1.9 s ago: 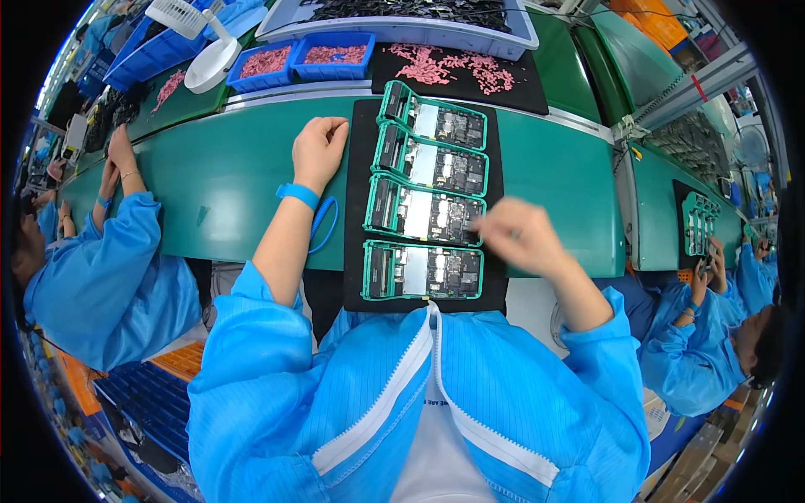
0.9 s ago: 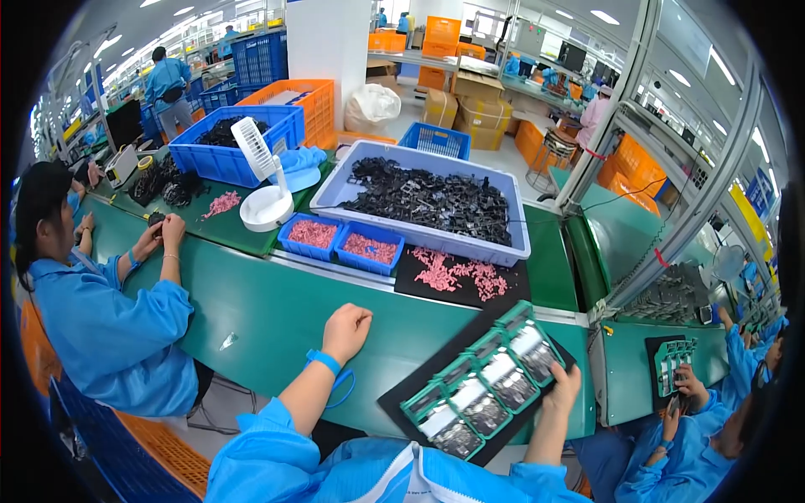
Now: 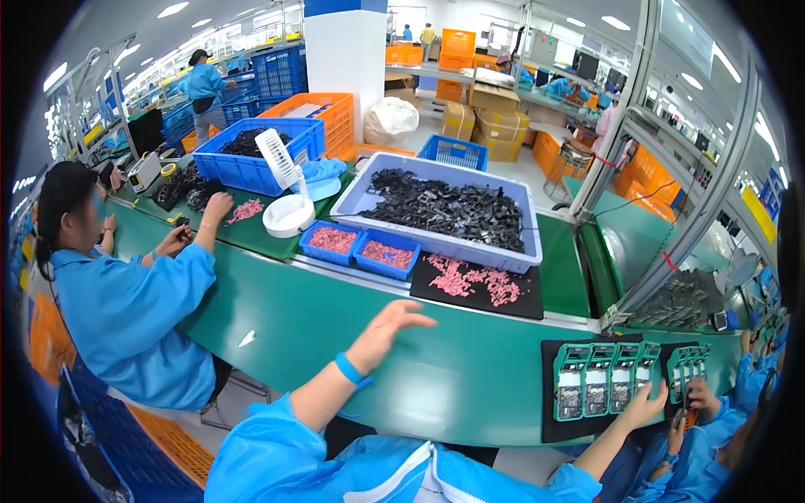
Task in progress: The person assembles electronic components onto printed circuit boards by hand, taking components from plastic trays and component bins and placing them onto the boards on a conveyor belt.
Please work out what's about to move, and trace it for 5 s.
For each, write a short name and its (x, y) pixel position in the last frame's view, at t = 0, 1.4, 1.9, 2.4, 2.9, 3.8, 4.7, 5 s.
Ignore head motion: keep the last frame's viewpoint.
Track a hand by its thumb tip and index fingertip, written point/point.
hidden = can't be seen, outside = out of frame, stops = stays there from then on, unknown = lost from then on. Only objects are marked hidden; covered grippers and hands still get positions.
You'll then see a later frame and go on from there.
black tray with four green device housings: (601, 385) (681, 381) stops
left hand: (403, 310)/(420, 307) (552, 358)/(634, 314) (501, 278)/(500, 277) (504, 282)/(501, 282) (480, 300)/(477, 301) (306, 353)/(302, 355) (252, 397)/(252, 394) (255, 403)/(256, 400)
right hand: (651, 387)/(664, 385) (535, 287)/(537, 281) (538, 285)/(539, 282) (527, 285)/(527, 283) (519, 289)/(521, 288) (513, 302)/(518, 305) (319, 479)/(316, 478) (338, 435)/(341, 433)

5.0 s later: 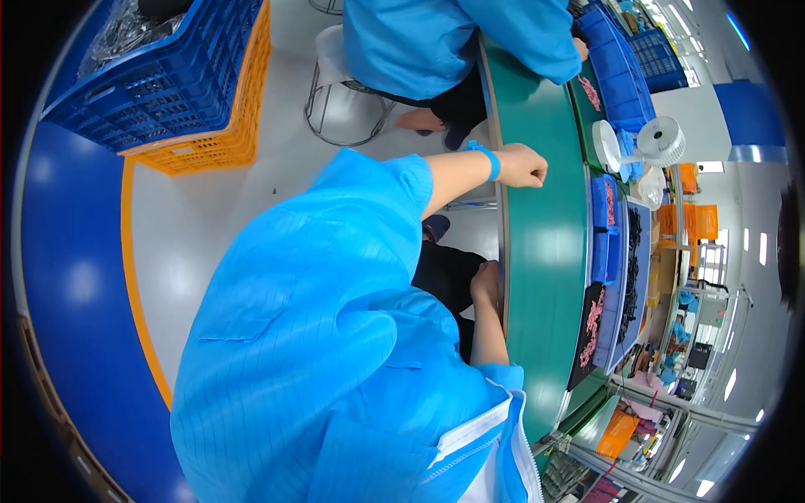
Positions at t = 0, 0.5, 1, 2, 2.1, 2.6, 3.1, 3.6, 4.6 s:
yellow-green grounding wire: hidden (479, 235) (487, 242) hidden hidden (527, 235) (522, 229) (527, 234) hidden
left hand: (538, 184)/(535, 182) (538, 156)/(534, 157) (554, 205)/(549, 201) (621, 299)/(618, 295) (628, 291)/(626, 288) (503, 176)/(493, 171) (502, 201)/(496, 210) (510, 203)/(502, 210) (670, 330)/(671, 328)
right hand: (480, 264)/(482, 265) (470, 266)/(471, 267) (478, 265)/(478, 264) (529, 295)/(535, 273) (516, 275)/(519, 261) (516, 283)/(512, 284) (512, 278)/(508, 283) (516, 282)/(512, 285) (606, 319)/(606, 319)

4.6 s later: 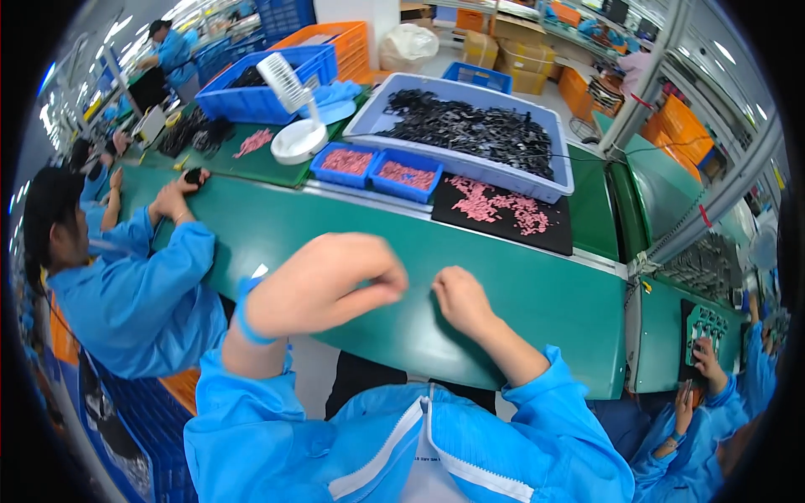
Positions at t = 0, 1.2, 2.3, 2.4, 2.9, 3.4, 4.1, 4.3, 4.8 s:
left hand: (390, 301)/(389, 293) (528, 223)/(523, 223) (478, 249)/(472, 249) (477, 248)/(472, 248) (472, 247)/(467, 247) (472, 257)/(468, 257) (479, 252)/(475, 252) (476, 248)/(473, 247) (484, 255)/(485, 254)
right hand: (436, 290)/(439, 288) (502, 278)/(502, 276) (494, 250)/(492, 252) (492, 247)/(490, 249) (486, 247)/(484, 249) (485, 257)/(483, 258) (489, 252)/(487, 254) (486, 250)/(484, 250) (494, 247)/(497, 248)

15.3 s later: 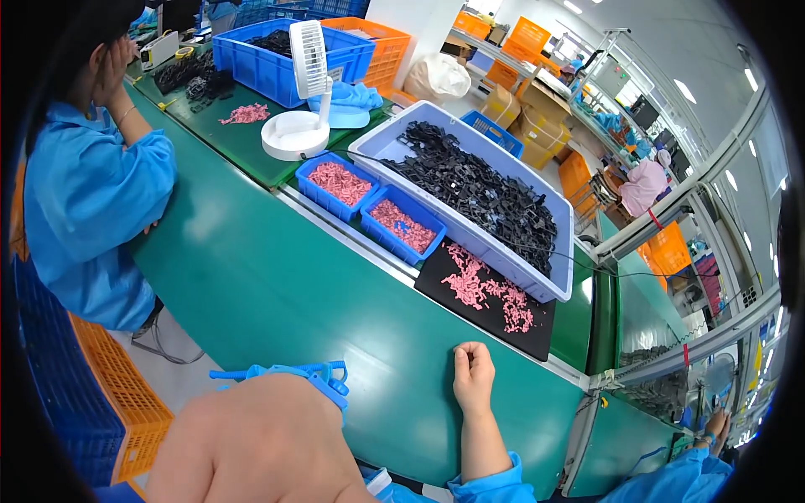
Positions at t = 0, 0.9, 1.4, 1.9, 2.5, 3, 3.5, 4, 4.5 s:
right hand: (460, 349)/(461, 352) (459, 352)/(459, 355) (461, 353)/(462, 357) (462, 358)/(462, 360) (481, 369)/(481, 374) (477, 370)/(475, 378) (471, 341)/(467, 346) stops

